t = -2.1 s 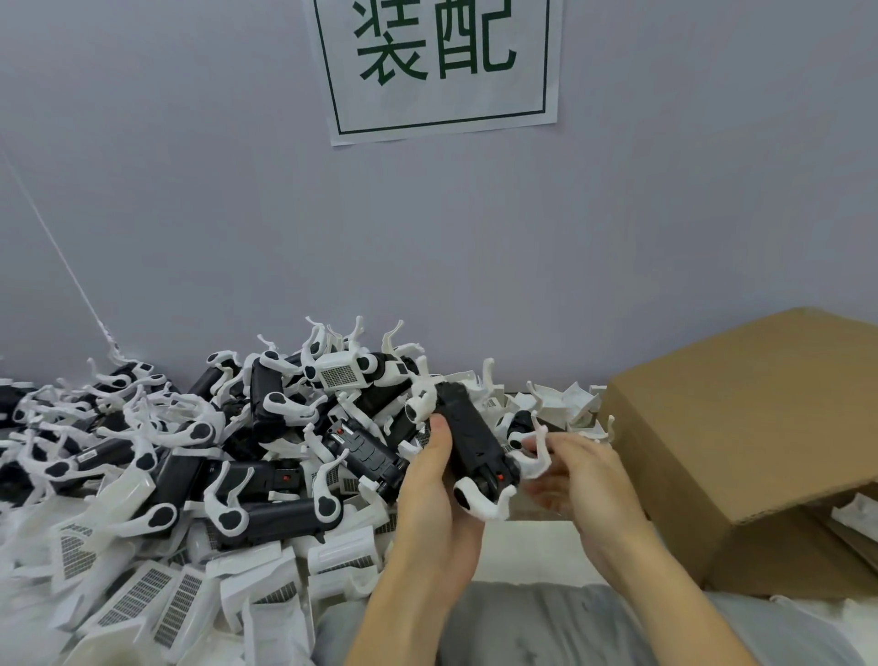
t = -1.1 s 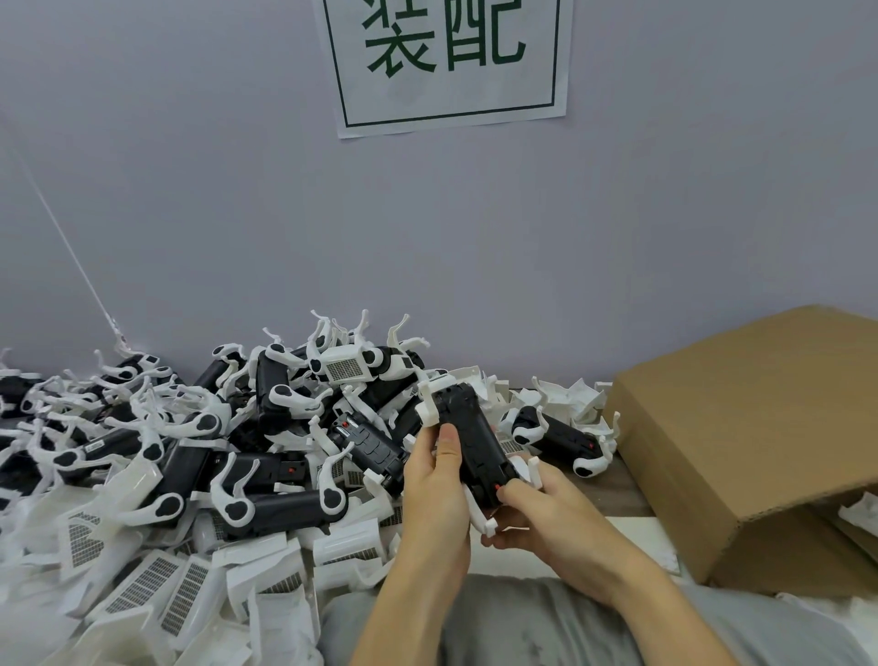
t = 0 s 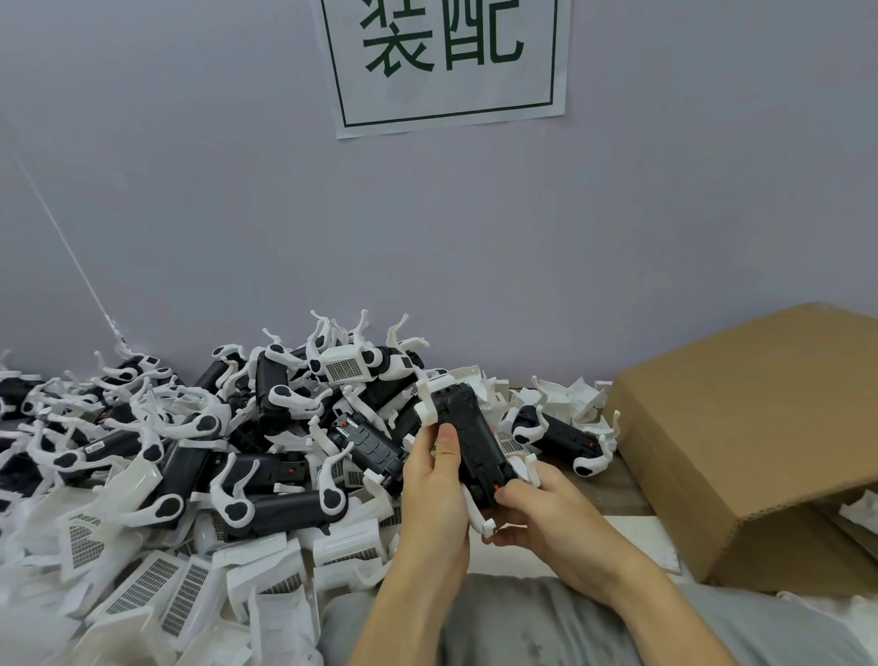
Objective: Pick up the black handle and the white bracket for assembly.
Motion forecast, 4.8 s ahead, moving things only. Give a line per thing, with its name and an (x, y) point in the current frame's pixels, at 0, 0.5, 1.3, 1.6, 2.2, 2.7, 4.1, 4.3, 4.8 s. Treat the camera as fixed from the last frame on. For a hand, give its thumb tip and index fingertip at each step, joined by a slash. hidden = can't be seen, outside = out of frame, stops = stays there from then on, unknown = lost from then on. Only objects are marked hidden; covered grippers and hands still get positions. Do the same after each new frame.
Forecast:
black toy body with white legs: (472, 442) (471, 441) (471, 441) (470, 442) (472, 439) (470, 441) (434, 447) stops
left hand: (443, 424)/(469, 417) (446, 424)/(464, 413) (445, 422)/(463, 413) (443, 424)/(463, 413) (446, 420)/(469, 417) (444, 422)/(469, 415) (417, 428)/(453, 416) stops
right hand: (489, 494)/(471, 490) (478, 478)/(469, 479) (482, 476)/(476, 487) (481, 482)/(481, 485) (488, 484)/(486, 487) (489, 490)/(476, 484) (491, 502)/(476, 460) (488, 487)/(489, 448) (533, 447)/(522, 442)

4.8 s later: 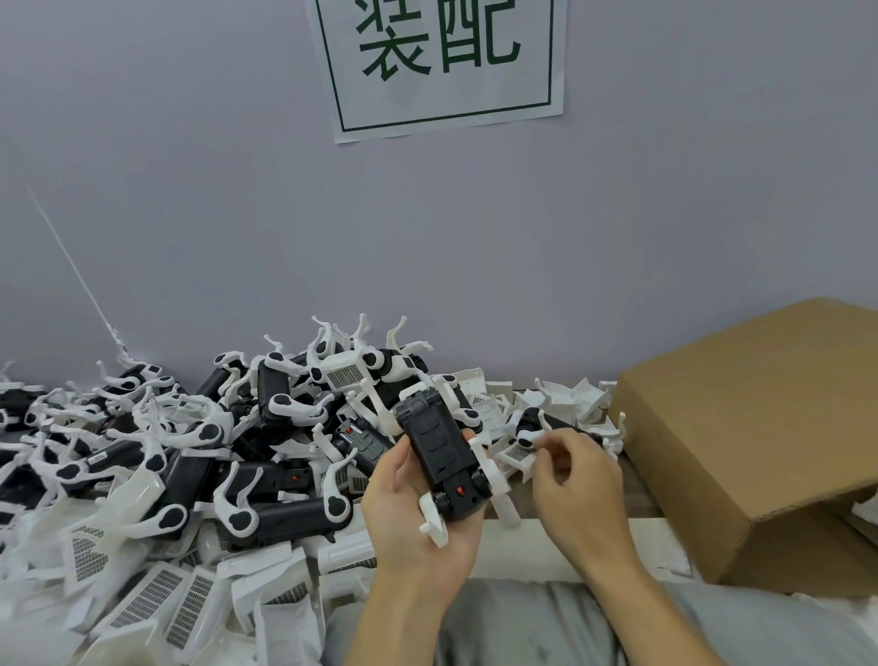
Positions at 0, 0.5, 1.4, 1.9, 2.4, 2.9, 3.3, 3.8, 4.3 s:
black toy body with white legs: (442, 453) (442, 454) (496, 468) (507, 480) (489, 456) (495, 452) (491, 437) (480, 439) (511, 454)
white cover with grid pattern: (517, 457) (501, 505) (585, 411) (536, 437) (511, 449) (514, 447) (503, 446) (486, 444) (510, 458)
left hand: (427, 434)/(460, 421) (424, 432)/(458, 418) (527, 444)/(524, 456) (525, 471)/(518, 479) (496, 469)/(491, 453) (490, 472)/(498, 447) (486, 445)/(491, 440) (477, 430)/(478, 425) (489, 435)/(513, 433)
right hand: (539, 450)/(527, 445) (486, 527)/(483, 477) (590, 396)/(583, 398) (547, 462)/(547, 437) (500, 456)/(486, 430) (498, 460)/(510, 428) (479, 452)/(494, 429) (491, 450)/(499, 415) (510, 427)/(494, 427)

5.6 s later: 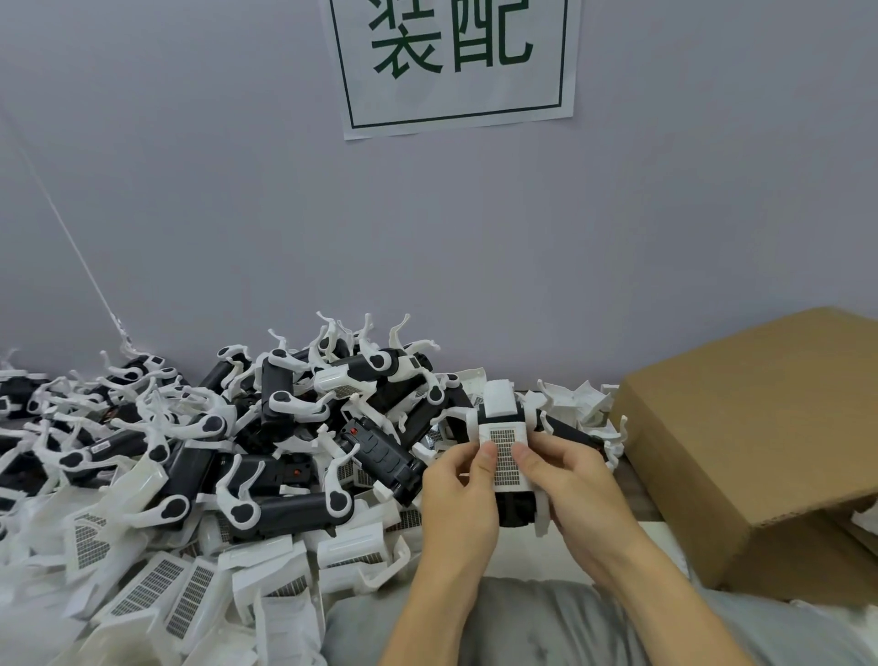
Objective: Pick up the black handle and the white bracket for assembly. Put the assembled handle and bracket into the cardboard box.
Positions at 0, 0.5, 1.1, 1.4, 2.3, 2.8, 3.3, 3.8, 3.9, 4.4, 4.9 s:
black toy body with white legs: (506, 457) (507, 445) (505, 431) (521, 419) (522, 455) (527, 480) (582, 494) (560, 500) (559, 499) outside hidden
white cover with grid pattern: (503, 456) (506, 442) (506, 426) (521, 413) hidden hidden hidden hidden hidden hidden hidden
left hand: (489, 441)/(506, 443) (511, 450)/(516, 429) (497, 429)/(519, 431) (498, 435)/(525, 425) (471, 436)/(464, 415) (477, 448)/(470, 424) (561, 507)/(543, 461) (520, 507)/(551, 506) (506, 502)/(541, 501) (502, 525)/(535, 529) (429, 456)/(483, 419)
right hand: (512, 443)/(491, 433) (517, 430)/(509, 422) (530, 423)/(526, 420) (505, 444)/(531, 400) (548, 441)/(525, 452) (540, 498)/(532, 465) (589, 503)/(566, 507) (582, 516)/(548, 517) (584, 511)/(544, 521) outside/(854, 250) (565, 512)/(537, 499)

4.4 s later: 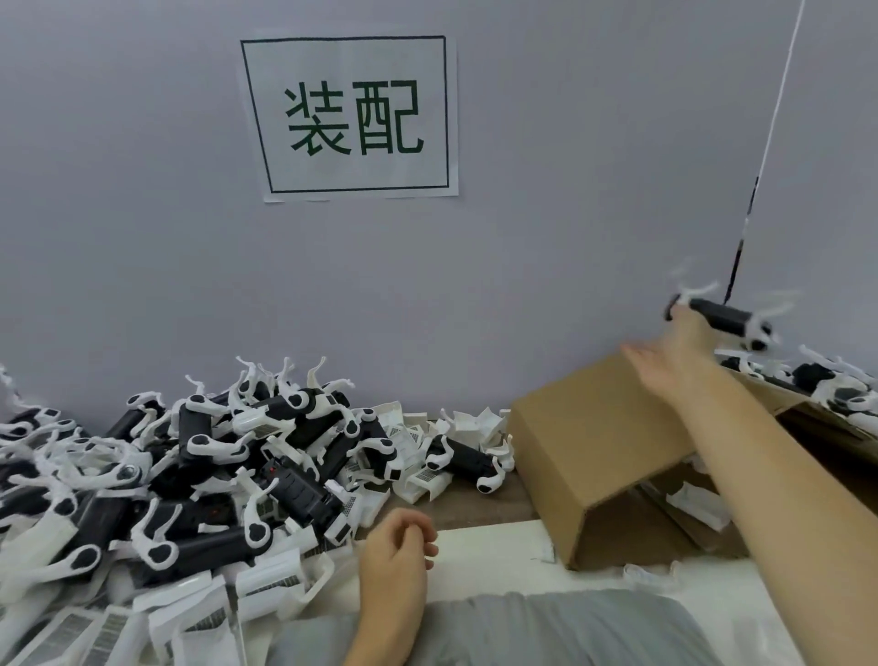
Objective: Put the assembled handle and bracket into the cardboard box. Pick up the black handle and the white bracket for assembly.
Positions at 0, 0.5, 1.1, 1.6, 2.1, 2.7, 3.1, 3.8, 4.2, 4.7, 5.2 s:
black toy body with white legs: (303, 496) (311, 482) (320, 466) (353, 444) (400, 481) (411, 490) (421, 490) (448, 495) (388, 493) (387, 502) (415, 496)
left hand: (408, 537)/(434, 535) (343, 482)/(389, 446) (315, 483)/(330, 446) (352, 435)/(367, 422) (417, 491)/(413, 476) (419, 483)/(421, 474) (426, 517)/(439, 485) (439, 522)/(443, 503) (368, 488)/(390, 482) (365, 470)/(403, 471) (403, 481)/(424, 483)
right hand: (659, 310)/(647, 304) (459, 518)/(436, 510) (461, 528)/(434, 522) (456, 522)/(435, 517) (413, 538)/(421, 490) (401, 552)/(409, 499) (424, 526)/(443, 453) (429, 497)/(446, 467) (459, 482)/(439, 486) (432, 482)/(406, 503) (415, 525)/(404, 527)

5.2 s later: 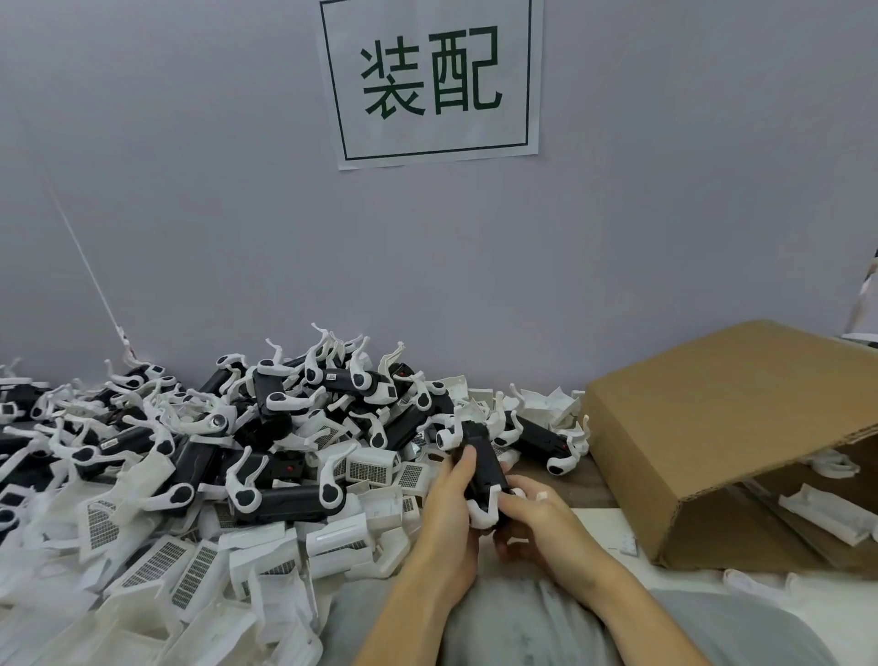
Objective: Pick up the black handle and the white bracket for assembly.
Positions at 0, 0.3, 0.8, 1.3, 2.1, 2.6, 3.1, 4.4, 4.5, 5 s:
left hand: (470, 452)/(492, 457) (468, 456)/(484, 454) (474, 456)/(486, 444) (470, 457)/(485, 443) (469, 458)/(483, 446) (468, 459)/(482, 449) (471, 462)/(483, 450) (470, 460)/(481, 447) (468, 460)/(481, 449) (469, 455)/(468, 445)
right hand: (484, 497)/(471, 499) (496, 516)/(467, 492) (492, 500)/(470, 475) (496, 517)/(466, 477) (494, 519)/(469, 486) (494, 514)/(466, 482) (496, 513)/(467, 496) (497, 519)/(466, 489) (500, 524)/(465, 490) (490, 505)/(469, 467)

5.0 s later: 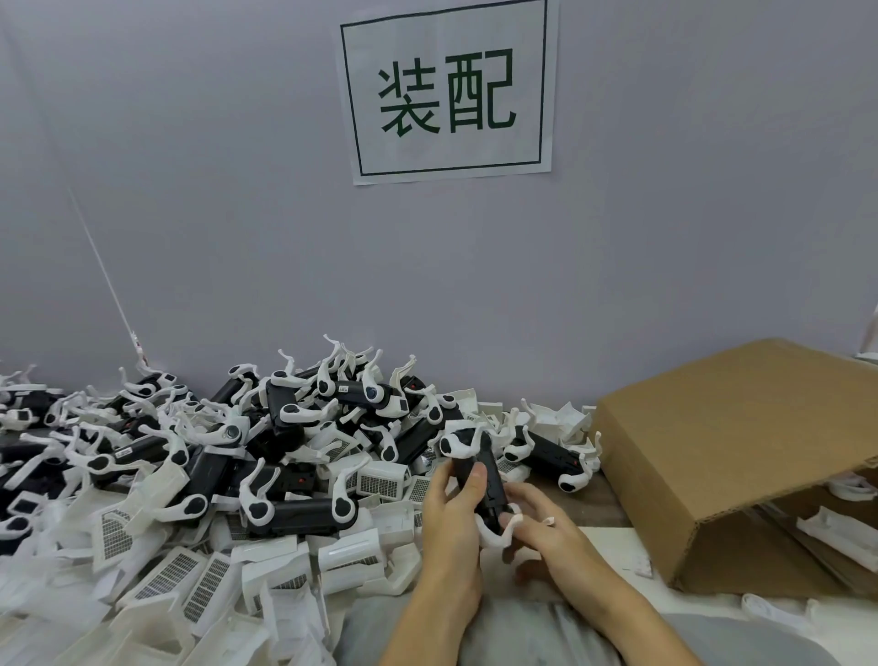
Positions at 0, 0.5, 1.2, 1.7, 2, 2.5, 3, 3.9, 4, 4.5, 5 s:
black toy body with white legs: (483, 481) (464, 477) (507, 467) (456, 487) (463, 491) (464, 491) (475, 488) (499, 482) (499, 483) (501, 483) (512, 492)
white cover with grid pattern: hidden hidden hidden (504, 473) (504, 473) (514, 474) (520, 485) (532, 473) (521, 477) (511, 485) (513, 495)
left hand: (482, 471)/(480, 461) (465, 471)/(456, 461) (473, 451)/(519, 470) (432, 469)/(461, 479) (446, 471)/(469, 481) (447, 470)/(467, 481) (460, 466)/(484, 475) (486, 462)/(502, 449) (489, 462)/(509, 454) (509, 471)/(517, 457) (505, 475)/(518, 467)
right hand: (503, 523)/(481, 483) (501, 490)/(497, 467) (526, 467)/(511, 505) (537, 478)/(514, 484) (526, 489)/(499, 478) (528, 490)/(516, 477) (512, 483)/(513, 474) (515, 471)/(534, 451) (500, 476)/(517, 453) (493, 484)/(502, 466) (523, 469)/(500, 481)

